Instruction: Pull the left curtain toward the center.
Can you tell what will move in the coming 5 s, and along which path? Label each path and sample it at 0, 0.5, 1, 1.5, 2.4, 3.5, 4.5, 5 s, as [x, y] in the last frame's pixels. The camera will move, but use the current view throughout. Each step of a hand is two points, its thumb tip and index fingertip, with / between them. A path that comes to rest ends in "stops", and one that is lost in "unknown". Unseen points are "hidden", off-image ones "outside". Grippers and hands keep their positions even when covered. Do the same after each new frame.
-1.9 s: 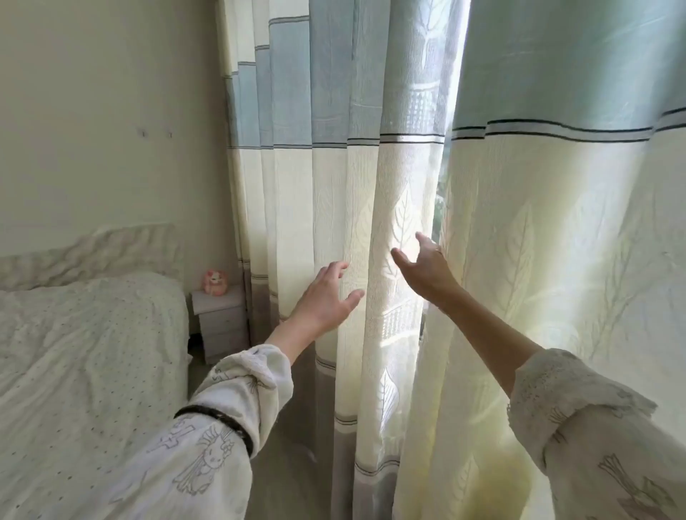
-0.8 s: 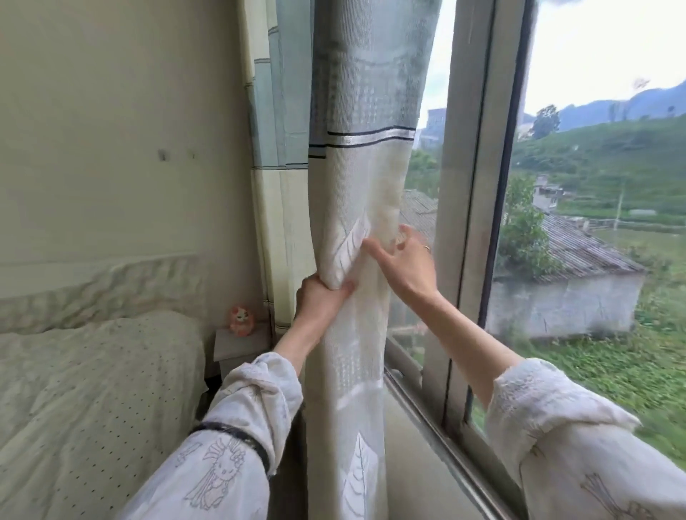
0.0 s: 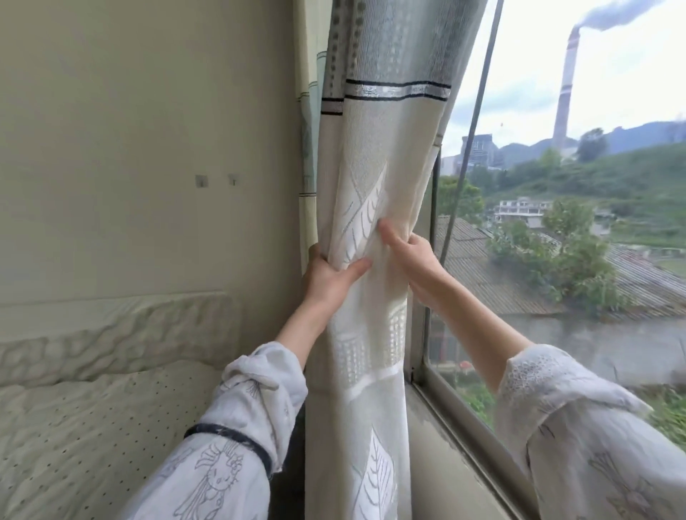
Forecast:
cream and blue leaf-patterned curtain: [364, 247] [347, 233] [342, 225] [327, 221] [327, 212] [317, 204] [316, 199] [315, 205]
left hand: [371, 259]/[339, 241] [330, 237]/[321, 235] [317, 230]/[308, 230] [319, 239]/[311, 227] [328, 227]/[326, 226] [313, 211]/[302, 210] stops
right hand: [377, 219]/[373, 236] [336, 218]/[338, 229] [357, 190]/[372, 170] [302, 196]/[346, 182] [316, 194]/[337, 190] [303, 191]/[318, 183] [309, 191]/[316, 182] [307, 196]/[316, 187]

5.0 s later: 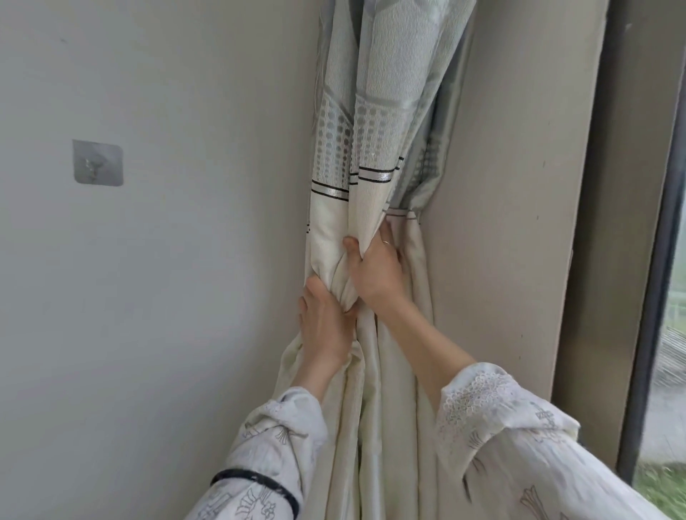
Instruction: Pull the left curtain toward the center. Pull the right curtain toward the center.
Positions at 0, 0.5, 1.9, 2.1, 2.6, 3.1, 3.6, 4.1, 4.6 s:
cream and blue leaf-patterned curtain: [364, 263] [385, 293] hidden hidden hidden hidden hidden hidden hidden
left hand: [361, 295]/[319, 278] [375, 331]/[324, 313] unknown
right hand: [349, 235]/[377, 207] [358, 254]/[392, 219] unknown

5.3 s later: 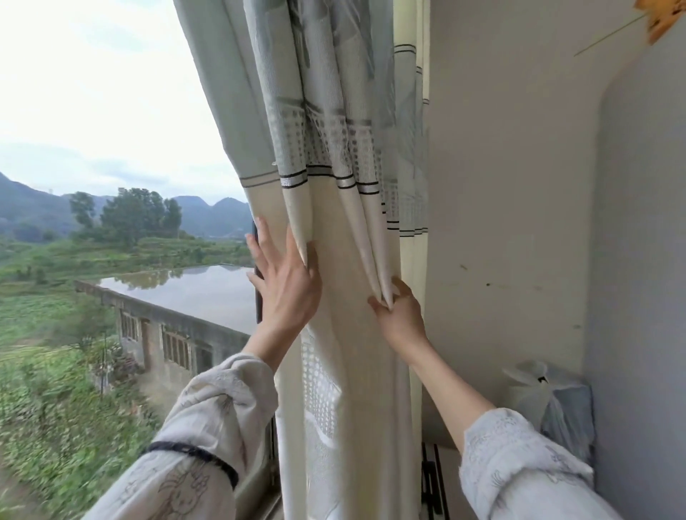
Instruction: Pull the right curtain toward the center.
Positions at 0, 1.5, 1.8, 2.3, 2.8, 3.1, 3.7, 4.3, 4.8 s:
cream and blue leaf-patterned curtain: [338, 263] [392, 250] [394, 248] [400, 249] [401, 255] [402, 258] [401, 279] [451, 285] [401, 273]
left hand: [309, 244]/[292, 213] [391, 237]/[387, 227] [398, 236]/[394, 226] [404, 239]/[404, 229] [407, 245]/[405, 234] [412, 258]/[401, 246] [424, 305]/[403, 275] [409, 354]/[402, 348] outside
right hand: [369, 297]/[381, 288] [395, 275]/[421, 261] [403, 272]/[411, 271] [412, 274]/[411, 274] [415, 284]/[414, 281] [420, 293]/[417, 289] [422, 319]/[423, 321] [418, 353]/[414, 356] [231, 506]/[214, 486]

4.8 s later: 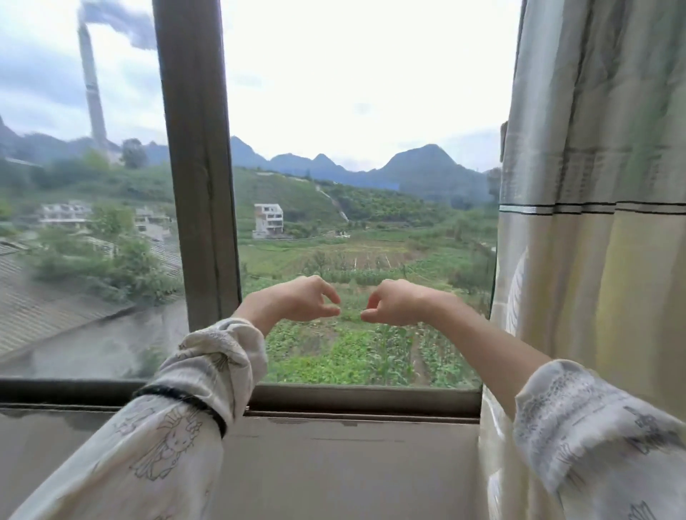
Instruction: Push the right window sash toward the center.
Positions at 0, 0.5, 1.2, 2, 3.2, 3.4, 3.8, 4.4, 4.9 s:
metal-framed sliding window sash: [364, 198] [364, 198] [364, 198] [364, 198] [373, 167] [383, 175] [414, 185] [467, 179] [508, 171]
metal crescent window latch: [510, 136] [510, 136] [510, 133] [513, 123] stops
left hand: [343, 312]/[341, 305] [313, 255]/[316, 223] [429, 200]/[433, 157] [426, 193]/[432, 163] [307, 205]/[286, 173] [319, 204]/[300, 173] [380, 212]/[379, 180] [410, 202]/[385, 165] [456, 208]/[448, 167]
right hand: [357, 313]/[368, 315] [373, 237]/[380, 223] [504, 144]/[512, 105] [513, 110]/[516, 104] [331, 199]/[334, 161] [346, 200]/[349, 160] [417, 201]/[423, 160] [511, 179]/[530, 143] [521, 181]/[530, 143]

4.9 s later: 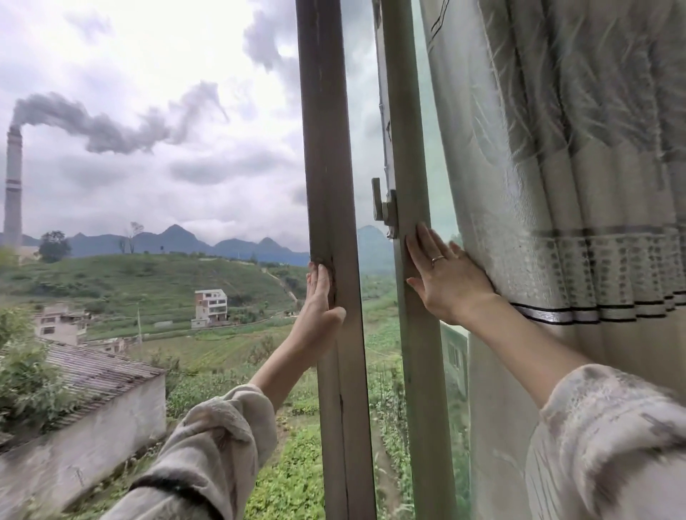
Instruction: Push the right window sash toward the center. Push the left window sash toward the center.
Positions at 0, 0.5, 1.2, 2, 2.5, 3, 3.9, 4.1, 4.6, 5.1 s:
metal-framed sliding window sash: [391, 263] [423, 260] [406, 287] hidden hidden hidden hidden hidden hidden hidden
left hand: [336, 313]/[323, 261] [384, 297]/[377, 257] [282, 320]/[291, 308] outside unknown
right hand: [409, 272]/[410, 229] [437, 275]/[410, 228] [323, 300]/[316, 283] outside outside outside outside outside outside outside

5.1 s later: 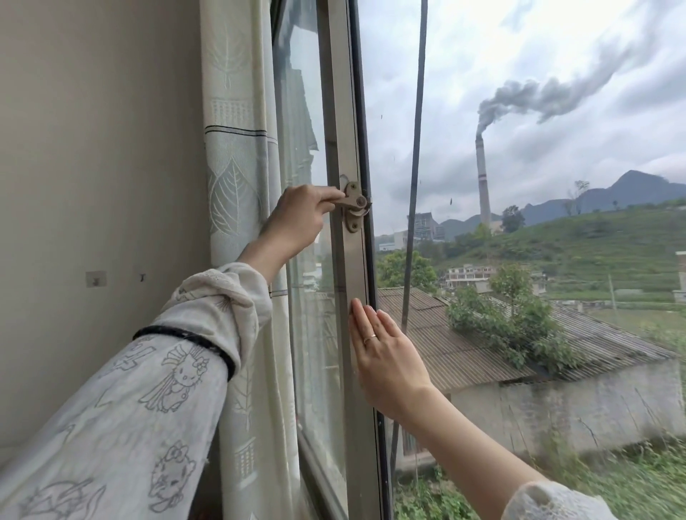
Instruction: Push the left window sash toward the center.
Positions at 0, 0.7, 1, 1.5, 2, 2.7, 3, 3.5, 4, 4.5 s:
left hand: [328, 204]/[340, 189] [345, 212]/[347, 185] [325, 288]/[338, 280] outside unknown
right hand: [358, 352]/[349, 301] [355, 350]/[349, 302] [355, 376]/[352, 348] outside unknown

